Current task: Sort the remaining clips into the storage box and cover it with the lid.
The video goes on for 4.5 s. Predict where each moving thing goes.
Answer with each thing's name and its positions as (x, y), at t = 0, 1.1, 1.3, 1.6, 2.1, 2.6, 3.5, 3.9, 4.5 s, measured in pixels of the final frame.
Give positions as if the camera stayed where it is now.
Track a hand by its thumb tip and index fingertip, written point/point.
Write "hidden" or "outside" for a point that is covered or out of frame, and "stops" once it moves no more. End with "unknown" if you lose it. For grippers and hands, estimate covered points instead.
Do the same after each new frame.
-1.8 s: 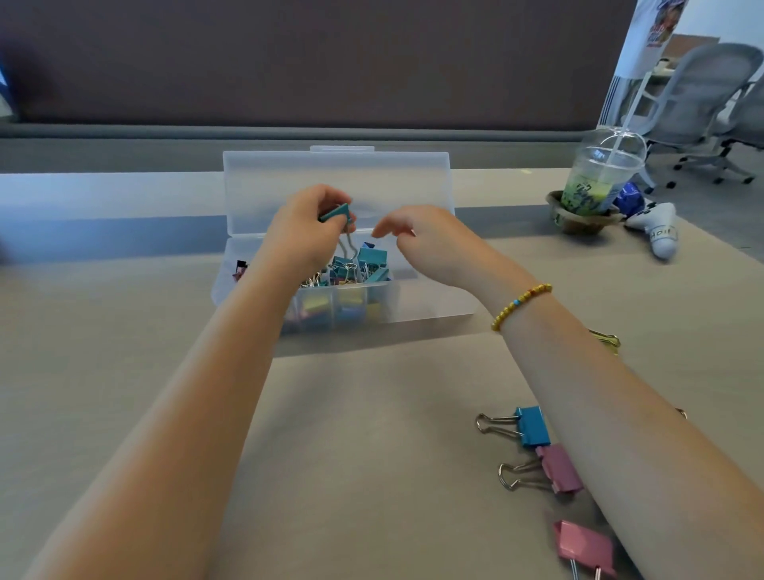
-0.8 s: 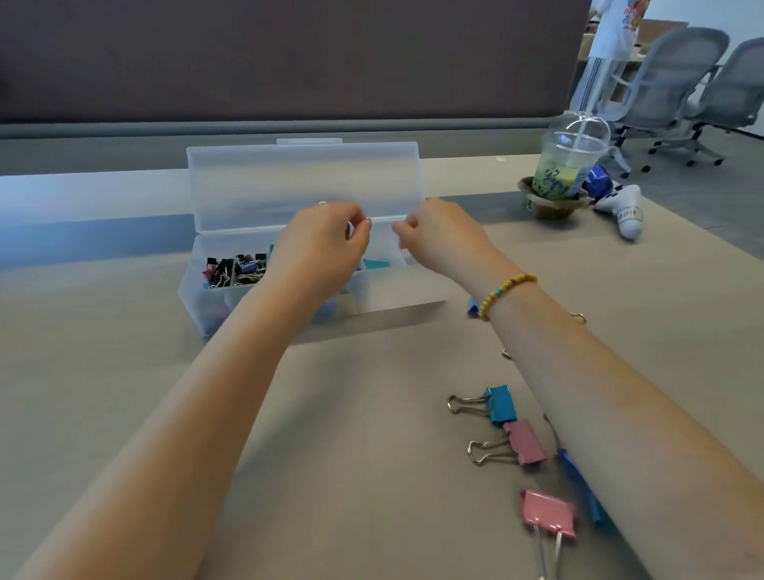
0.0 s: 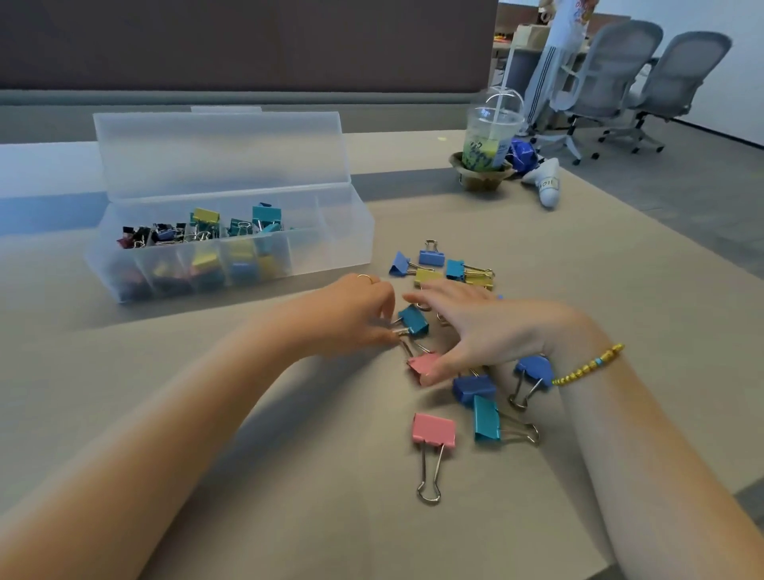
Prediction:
teal binder clip: (412, 321) (329, 201) (314, 180) (310, 206) (302, 218) stops
pink binder clip: (424, 365) hidden hidden hidden hidden hidden (309, 258) stops
blue binder clip: (400, 264) (400, 264) (400, 264) (400, 264) (400, 264) (400, 264) (328, 175) hidden hidden
blue binder clip: (431, 257) (431, 257) (431, 257) (431, 257) (431, 257) (431, 257) (422, 255) (390, 177) hidden
left hand: (404, 332)/(393, 309) (303, 185)/(298, 194) (310, 169)/(301, 177) (313, 205)/(295, 218) (282, 186)/(281, 214) (383, 215)/(387, 222) (344, 177)/(341, 170) (319, 202)/(298, 218) (286, 195)/(293, 200)
right hand: (416, 377)/(400, 290) (332, 169)/(350, 180) (333, 144)/(347, 158) (312, 157)/(325, 168) (293, 183)/(313, 205) (429, 205)/(411, 213) (410, 254)/(433, 244) (371, 172)/(389, 163) (307, 205)/(312, 225)

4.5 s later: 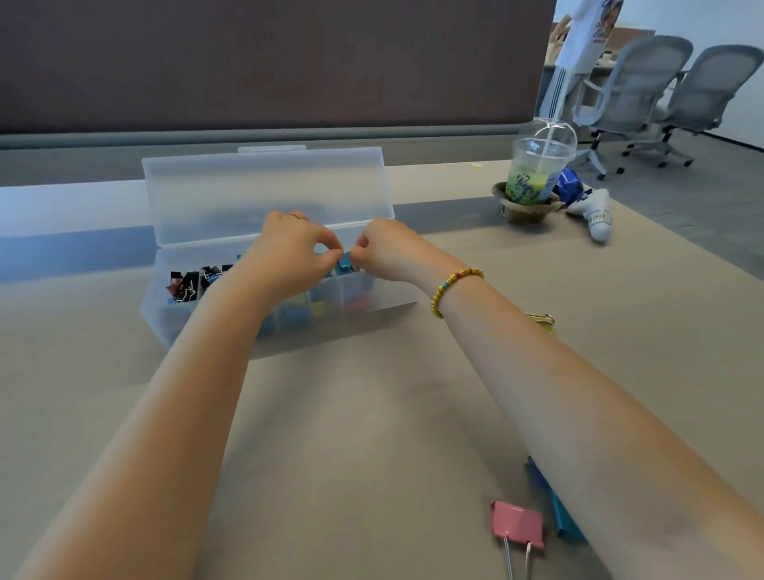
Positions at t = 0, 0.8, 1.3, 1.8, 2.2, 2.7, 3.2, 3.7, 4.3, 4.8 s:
yellow binder clip: hidden hidden (488, 334) (396, 237) (291, 201) (356, 234) (359, 248) stops
teal binder clip: (517, 316) (517, 316) (515, 304) (454, 234) hidden hidden hidden hidden hidden hidden
yellow binder clip: (534, 331) (534, 331) (534, 331) (534, 331) (534, 331) (534, 331) (534, 331) (534, 331) (524, 315) (507, 318)
pink binder clip: (517, 354) (517, 354) (517, 354) (517, 354) (517, 354) (517, 354) (517, 354) (517, 354) (487, 340) (461, 335)
left hand: (338, 241)/(343, 244) (509, 329)/(478, 297) (477, 332)/(460, 305) (378, 233)/(389, 224) (311, 220)/(326, 219) (342, 226)/(344, 232) (366, 222)/(353, 243) (541, 352)/(509, 328) (478, 336)/(506, 325) (465, 334)/(449, 330)
right hand: (356, 248)/(360, 269) (521, 297)/(492, 293) (496, 306)/(501, 283) (434, 233)/(444, 218) (347, 221)/(368, 247) (382, 202)/(364, 208) (477, 212)/(453, 218) (537, 314)/(526, 311) (531, 304)/(520, 303) (506, 318)/(496, 302)

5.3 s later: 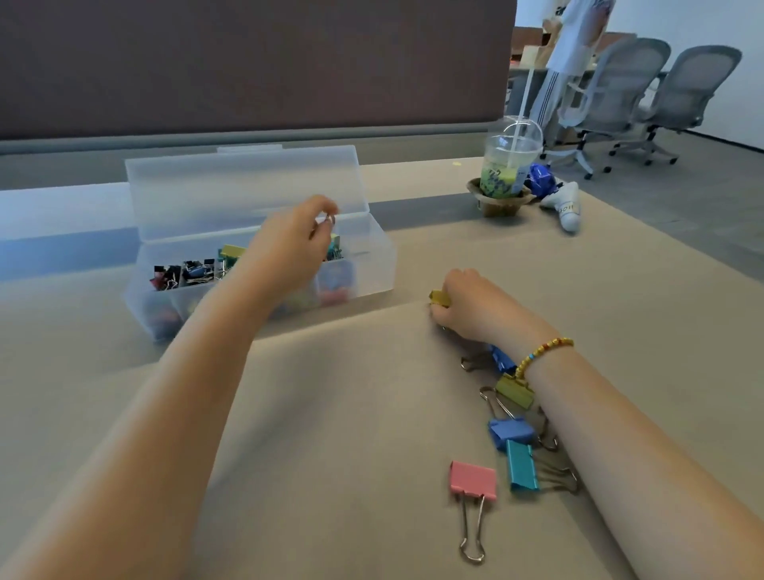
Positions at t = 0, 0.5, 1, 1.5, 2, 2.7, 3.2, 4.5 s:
yellow binder clip: (334, 240) (334, 240) (328, 213) (315, 244) (315, 244) (315, 244) (315, 244) hidden
yellow binder clip: (439, 298) (369, 195) (338, 199) (339, 200) (317, 227) (319, 242) hidden (325, 242)
pink binder clip: (326, 219) (285, 201) (276, 211) (281, 214) (286, 218) (298, 247) (298, 234) (329, 243)
left hand: (327, 216)/(337, 207) (302, 222)/(312, 227) (314, 245)/(306, 249) (277, 214)/(269, 189) (276, 186)/(290, 206) (294, 208)/(293, 205) (281, 189)/(287, 188) (308, 234)/(312, 240)
right hand: (432, 301)/(447, 288) (354, 206)/(352, 208) (332, 210)/(348, 219) (329, 205)/(339, 219) (309, 231)/(328, 245) (319, 239)/(324, 239) (283, 209)/(295, 225) (325, 223)/(328, 233)

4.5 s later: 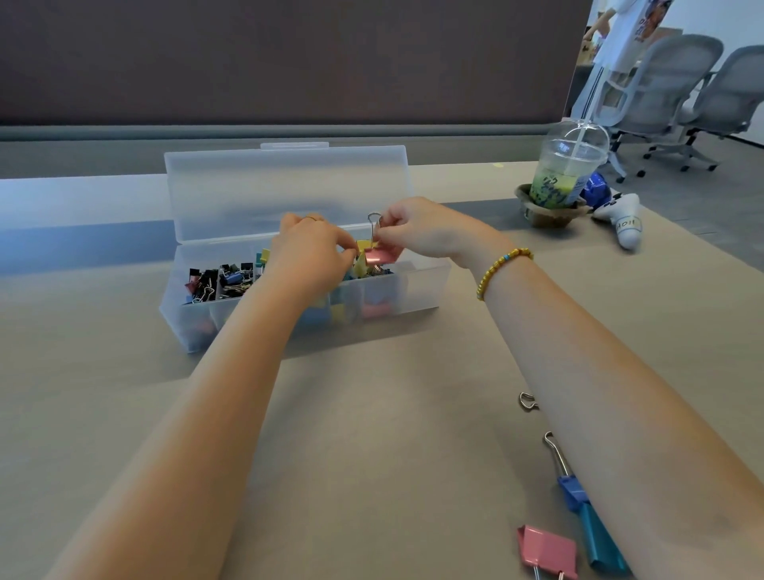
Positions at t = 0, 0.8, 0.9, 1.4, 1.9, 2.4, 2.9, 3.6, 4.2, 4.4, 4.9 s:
pink binder clip: (381, 255) (379, 273) (378, 283) stops
blue binder clip: hidden hidden hidden hidden hidden hidden (571, 396) (510, 334) (421, 261) (409, 282) (409, 282)
blue binder clip: hidden hidden hidden hidden hidden hidden (604, 385) (592, 371) (487, 236) (442, 222) hidden
left hand: (354, 241)/(356, 247) (357, 255)/(370, 265) (357, 258)/(368, 268) (345, 237)/(344, 242) (336, 270)/(332, 274) (357, 271)/(333, 274) (545, 356)/(520, 336) (510, 338)/(493, 319) (411, 247)/(401, 255) (400, 221)/(398, 242) (550, 451)/(527, 357)
right hand: (375, 232)/(378, 243) (384, 254)/(394, 265) (393, 249)/(390, 264) (381, 241)/(384, 249) (339, 254)/(343, 255) (369, 228)/(357, 236) (550, 314)/(533, 312) (549, 328)/(556, 338) (472, 204)/(470, 218) (434, 204)/(435, 211) (520, 305)/(500, 297)

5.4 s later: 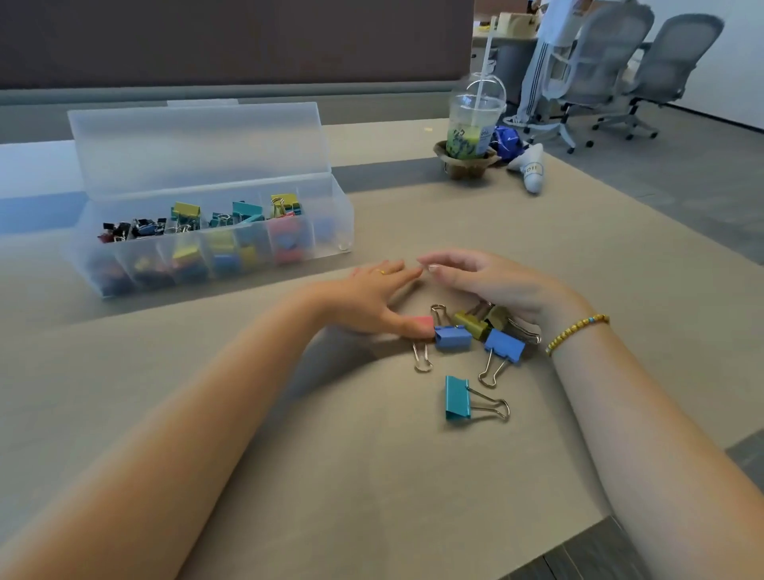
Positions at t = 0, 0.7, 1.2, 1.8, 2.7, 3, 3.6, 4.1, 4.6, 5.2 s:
yellow binder clip: (470, 324) (465, 316) (446, 300) (426, 282) (443, 295) (443, 295) (443, 295) (443, 295) (442, 282) (395, 265)
yellow binder clip: (498, 317) (497, 317) (491, 323) (483, 330) (483, 330) (483, 330) (483, 330) (483, 330) (480, 318) (488, 290)
blue binder clip: (504, 346) (504, 346) (504, 346) (504, 346) (504, 346) (504, 346) (504, 346) (504, 346) (491, 353) (472, 298)
blue binder clip: (452, 337) (430, 314) (418, 290) (412, 284) (371, 181) (346, 183) (328, 206) hidden hidden hidden
teal binder clip: (457, 398) (441, 338) (415, 307) (394, 276) (360, 160) (326, 183) (335, 246) stops
pink binder clip: (420, 326) (392, 288) (375, 264) (362, 269) (327, 178) (310, 207) stops
left hand: (429, 326)/(419, 263) (445, 323)/(418, 239) (372, 281)/(392, 245) (367, 251)/(366, 246) (309, 181)/(311, 170) (296, 157)/(308, 153) (301, 189)/(312, 199) (394, 203)/(406, 205) (445, 291)/(439, 273) (405, 232)/(423, 246)
right hand: (425, 271)/(410, 265) (454, 304)/(436, 263) (414, 330)/(406, 268) (403, 286)/(408, 272) (365, 183)/(376, 197) (341, 183)/(362, 186) (328, 193)/(321, 197) (432, 245)/(418, 243) (453, 346)/(457, 266) (483, 309)/(461, 276)

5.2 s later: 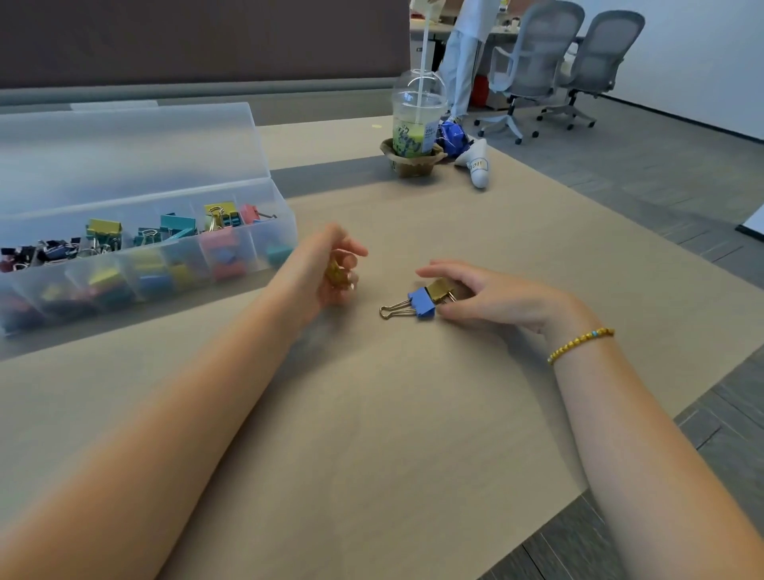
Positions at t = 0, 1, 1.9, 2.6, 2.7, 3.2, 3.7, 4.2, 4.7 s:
yellow binder clip: (338, 275) (277, 262) hidden (262, 180) (267, 196) (266, 200) (265, 205) (265, 207) hidden
yellow binder clip: (438, 291) (376, 247) (257, 211) hidden hidden hidden hidden hidden hidden
blue binder clip: (421, 301) (319, 213) (263, 173) (269, 222) stops
left hand: (349, 238)/(367, 252) (336, 209)/(327, 214) (259, 165)/(247, 160) (275, 186)/(263, 160) (281, 188)/(267, 151) (268, 196)/(265, 207) (275, 206)/(271, 213) (169, 181)/(192, 182) (141, 201)/(174, 196)
right hand: (433, 311)/(411, 278) (362, 215)/(357, 218) (261, 156)/(253, 162) (287, 149)/(269, 153) (286, 149)/(268, 153) (259, 190)/(263, 200) (256, 189)/(256, 203) (261, 187)/(258, 188) (254, 187)/(222, 189)

